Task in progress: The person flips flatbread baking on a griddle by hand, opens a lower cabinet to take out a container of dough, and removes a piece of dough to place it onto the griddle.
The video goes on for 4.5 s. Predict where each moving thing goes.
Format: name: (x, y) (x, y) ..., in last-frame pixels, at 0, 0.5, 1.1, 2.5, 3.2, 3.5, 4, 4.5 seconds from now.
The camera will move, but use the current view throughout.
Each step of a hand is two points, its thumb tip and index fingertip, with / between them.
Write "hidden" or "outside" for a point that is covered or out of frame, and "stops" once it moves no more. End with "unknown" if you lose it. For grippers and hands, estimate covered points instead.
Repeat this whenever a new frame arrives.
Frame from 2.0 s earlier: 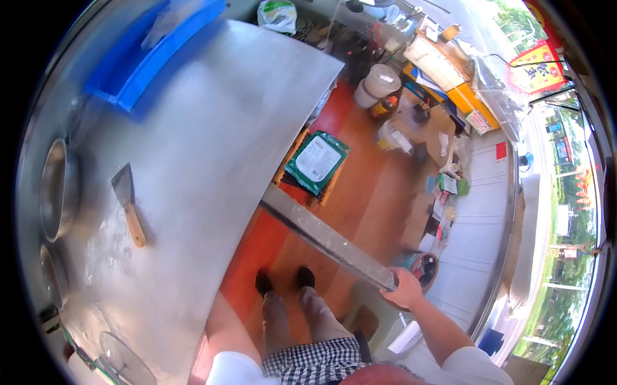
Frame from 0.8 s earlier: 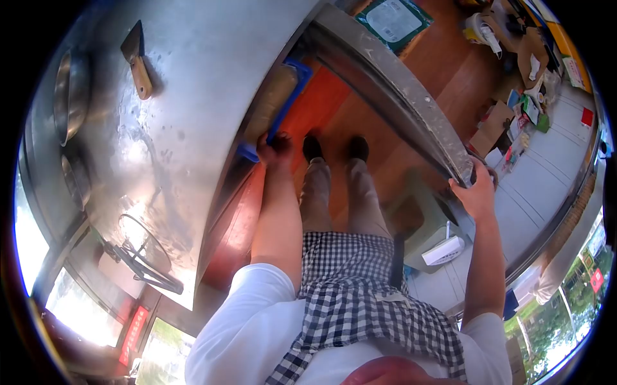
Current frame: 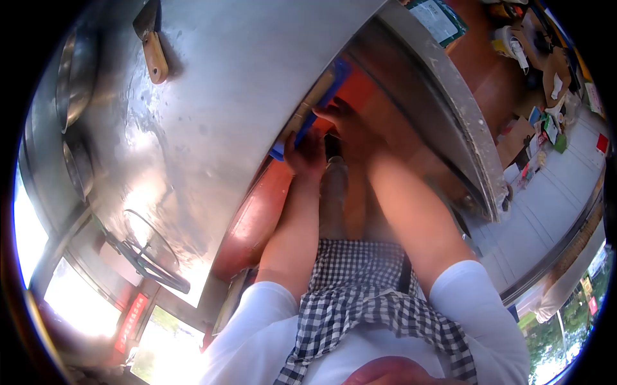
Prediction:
blue plastic dough tray: (310, 108) (321, 121) (351, 155) (420, 152) outside outside outside outside
thin white plastic sheet: hidden hidden (343, 150) (343, 150) (343, 150) (296, 12) (320, 33) (317, 34)
left hand: (294, 132)/(299, 124) (260, 149)/(275, 141) (306, 188)/(308, 176) (347, 248)/(339, 203) unknown
right hand: (316, 111)/(327, 102) (312, 115)/(314, 105) (398, 203)/(399, 187) (482, 268)/(486, 246) (487, 121)/(460, 101) (503, 106)/(469, 106) unknown

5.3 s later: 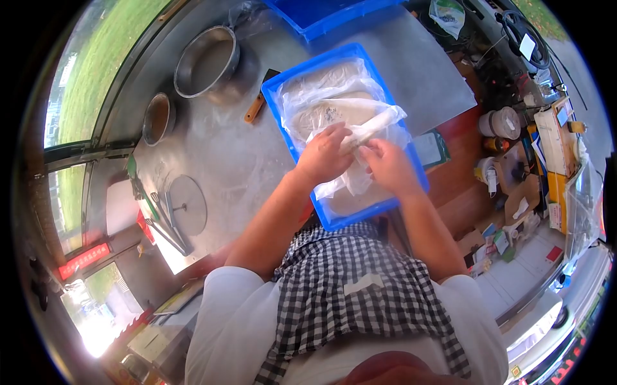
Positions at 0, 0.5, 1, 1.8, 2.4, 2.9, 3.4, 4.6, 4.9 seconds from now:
thin white plastic sheet: (347, 130) (347, 130) (332, 116) (343, 125) stops
oval flat dough piece: (349, 133) (355, 136) (360, 138) (276, 212) (198, 325) (219, 366) outside stops
round baked flatbread: hidden hidden hidden hidden (213, 379) (213, 379) (213, 379) (209, 358) (203, 376)
left hand: (350, 153)/(350, 132) (347, 138)/(346, 129) (298, 97)/(294, 91) (259, 233)/(263, 206) (193, 334)/(192, 325) (221, 372)/(219, 370) outside (214, 357)/(208, 359) (206, 376)/(204, 378)
right hand: (363, 149)/(366, 150) (357, 141)/(362, 145) (366, 142)/(368, 137) (277, 228)/(278, 206) (209, 315)/(209, 308) (205, 326)/(206, 322) (217, 343)/(218, 340) stops

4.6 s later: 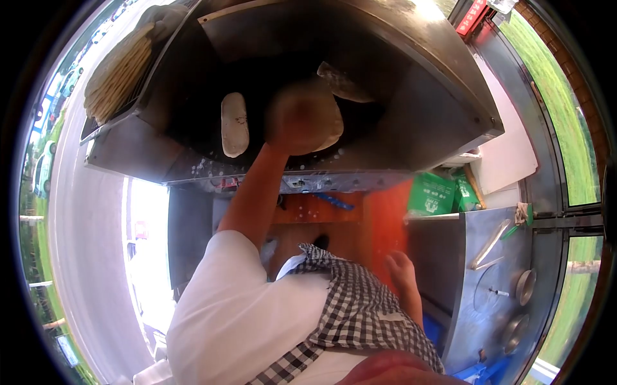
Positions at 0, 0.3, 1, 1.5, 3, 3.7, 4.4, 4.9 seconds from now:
oval flat dough piece: (234, 124) (234, 124) (264, 122) (276, 121) hidden hidden hidden hidden
round baked flatbread: (307, 117) (309, 118) (324, 111) (324, 111) hidden hidden hidden hidden
left hand: (303, 128)/(304, 111) (305, 125)/(293, 103) (271, 135)/(271, 119) (279, 127)/(275, 111) (473, 344)/(483, 339) outside stops
right hand: (388, 258)/(392, 254) (387, 258)/(390, 255) (381, 258)/(385, 253) (382, 266)/(387, 261) outside/(426, 383) outside outside outside

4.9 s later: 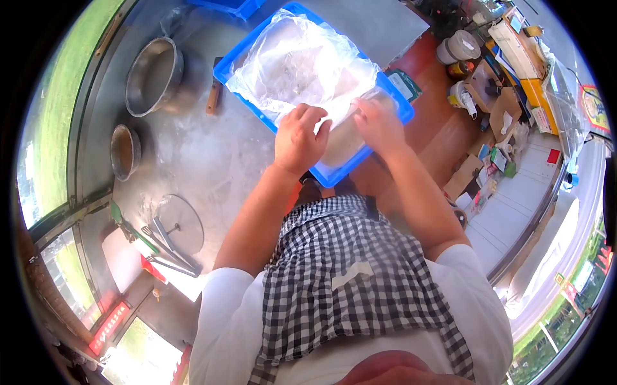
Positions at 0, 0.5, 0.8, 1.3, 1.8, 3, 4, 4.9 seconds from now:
oval flat dough piece: (349, 137) (349, 137) (364, 119) (367, 119) (374, 116) (366, 121) (373, 126) (301, 183)
left hand: (326, 122)/(324, 116) (327, 126)/(330, 118) (356, 130)/(358, 121) (360, 121)/(358, 109) (388, 115)/(393, 97) (375, 118)/(382, 117) (358, 157)/(372, 154) (267, 222)/(287, 209)
right hand: (359, 115)/(358, 104) (378, 141)/(380, 139) (385, 155)/(387, 152) (386, 151)/(390, 148) (398, 145)/(399, 152) (396, 127)/(403, 117) (390, 110)/(390, 111) (396, 106)/(400, 102)

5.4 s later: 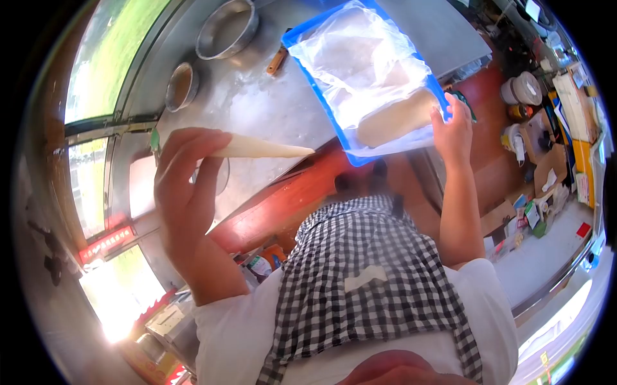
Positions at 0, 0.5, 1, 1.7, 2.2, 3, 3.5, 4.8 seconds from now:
thin white plastic sheet: (362, 75) (336, 87) stops
oval flat dough piece: (255, 147) (233, 187) (219, 262) (252, 306) (252, 343) (243, 360) (240, 356) (239, 348)
left hand: (217, 152)/(222, 137) (172, 241)/(165, 237) (196, 310)/(183, 296) (239, 341)/(238, 333) (243, 365)/(242, 361) (235, 371)/(234, 374) (235, 362)/(231, 365) (232, 362)/(229, 364)
right hand: (436, 107)/(449, 96) (272, 165)/(266, 182) (199, 247)/(199, 239) (232, 305)/(234, 303) (243, 354)/(244, 349) (246, 368)/(248, 364) (249, 356)/(252, 353) (236, 369)/(232, 367)

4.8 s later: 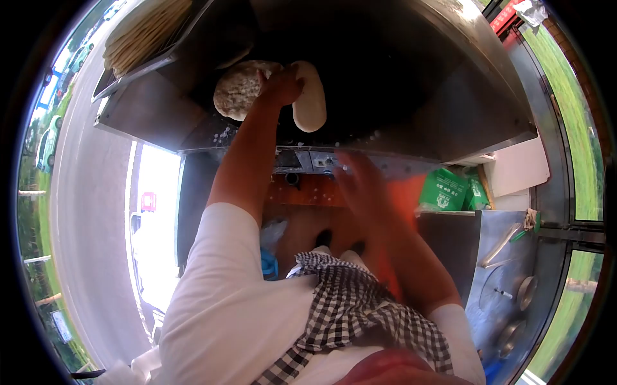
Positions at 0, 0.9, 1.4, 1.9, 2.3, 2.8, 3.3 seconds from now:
oval flat dough piece: (308, 96) (319, 95) (329, 94) (345, 89) stops
round baked flatbread: (245, 90) (245, 90) (263, 97) (274, 96) (283, 97) stops
left hand: (302, 81)/(296, 64) (324, 82)/(321, 62) (310, 74)/(310, 55) (295, 123)/(295, 99) (332, 188)/(338, 165) (385, 261)/(394, 244) (408, 308)/(419, 295)
right hand: (338, 171)/(342, 153) (321, 118)/(326, 99) (343, 124)/(348, 102) (396, 197)/(404, 178) (410, 244)/(417, 234) (427, 293)/(431, 284) (427, 330)/(431, 324)

